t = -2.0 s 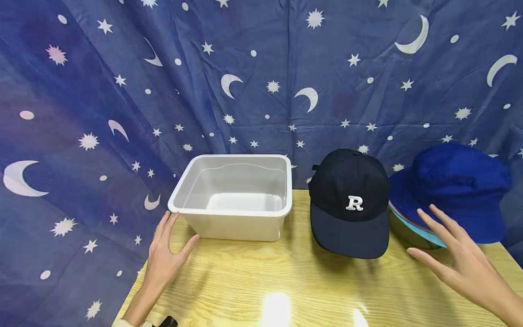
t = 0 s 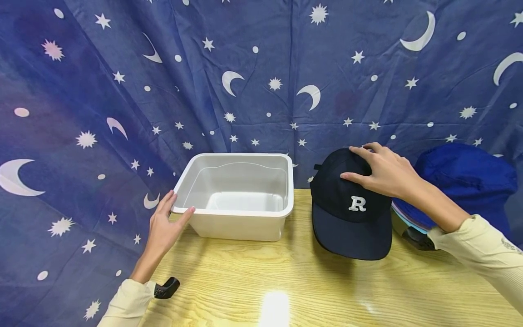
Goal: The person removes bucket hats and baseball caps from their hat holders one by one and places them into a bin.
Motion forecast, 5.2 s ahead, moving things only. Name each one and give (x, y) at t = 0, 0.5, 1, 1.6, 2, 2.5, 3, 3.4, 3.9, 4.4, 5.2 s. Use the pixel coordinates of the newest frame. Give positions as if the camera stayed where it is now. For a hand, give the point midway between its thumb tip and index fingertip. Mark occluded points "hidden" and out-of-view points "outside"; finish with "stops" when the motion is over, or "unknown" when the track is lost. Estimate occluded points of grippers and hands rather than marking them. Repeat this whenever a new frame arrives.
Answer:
navy baseball cap with white R: (351, 203) (353, 204) (353, 203) (355, 196) (357, 186) (354, 172) (341, 156) (324, 149) (308, 143) (281, 142) (254, 147)
right hand: (345, 162) (349, 159) (355, 152) (366, 142) (373, 130) (371, 115) (355, 98) (335, 89) (309, 85) (282, 86) (253, 98)

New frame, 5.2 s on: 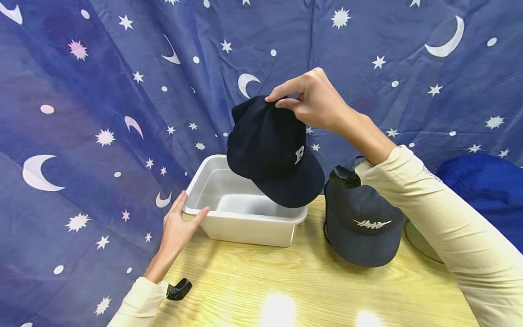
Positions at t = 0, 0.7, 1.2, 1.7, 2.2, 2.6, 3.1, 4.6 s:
navy baseball cap with white R: (273, 151) (264, 159) (258, 169) (253, 171) (252, 180) (250, 186) (253, 189) (249, 200)
right hand: (273, 100) (262, 114) (254, 127) (249, 131) (250, 144) (251, 151) (249, 159) (244, 184)

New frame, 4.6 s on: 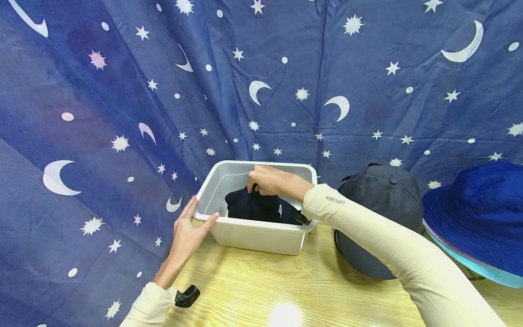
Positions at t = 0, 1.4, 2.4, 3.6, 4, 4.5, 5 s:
right hand: (254, 189) (253, 189) (271, 181) (309, 179) (323, 176) (332, 175) (348, 174)

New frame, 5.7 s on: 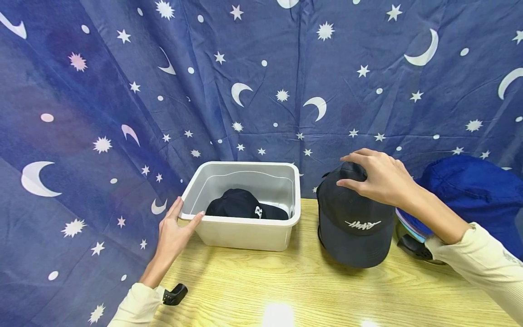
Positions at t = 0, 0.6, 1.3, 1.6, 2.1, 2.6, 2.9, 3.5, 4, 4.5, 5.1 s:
gray baseball cap with white script: (355, 214) (355, 214) (358, 214) (357, 215) (355, 217) (356, 210) (361, 202) (364, 189) (356, 177) (345, 169) (329, 160)
right hand: (337, 172) (348, 175) (354, 172) (359, 173) (365, 171) (373, 160) (376, 152) (380, 138) (374, 126) (362, 115) (344, 103)

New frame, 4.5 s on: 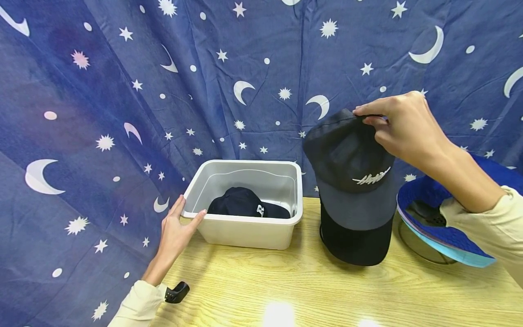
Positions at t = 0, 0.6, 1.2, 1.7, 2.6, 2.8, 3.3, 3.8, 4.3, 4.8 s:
gray baseball cap with white script: (352, 169) (339, 160) (315, 149) (294, 147) (265, 153) (264, 157) (260, 166) (258, 166) (246, 171) (246, 181)
right hand: (366, 114) (348, 101) (329, 89) (303, 88) (273, 104) (270, 109) (264, 120) (259, 120) (245, 126) (244, 141)

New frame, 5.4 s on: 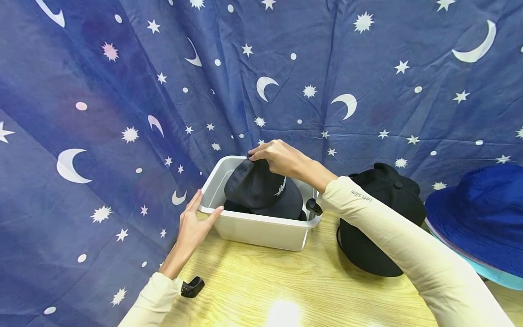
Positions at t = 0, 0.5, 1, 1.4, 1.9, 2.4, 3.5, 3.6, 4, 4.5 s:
gray baseball cap with white script: (261, 189) (258, 195) (257, 200) (255, 201) (261, 199) stops
right hand: (258, 157) (252, 172) (248, 182) (246, 193) (251, 190) (261, 183) (290, 179) (294, 179) (306, 181) (319, 185)

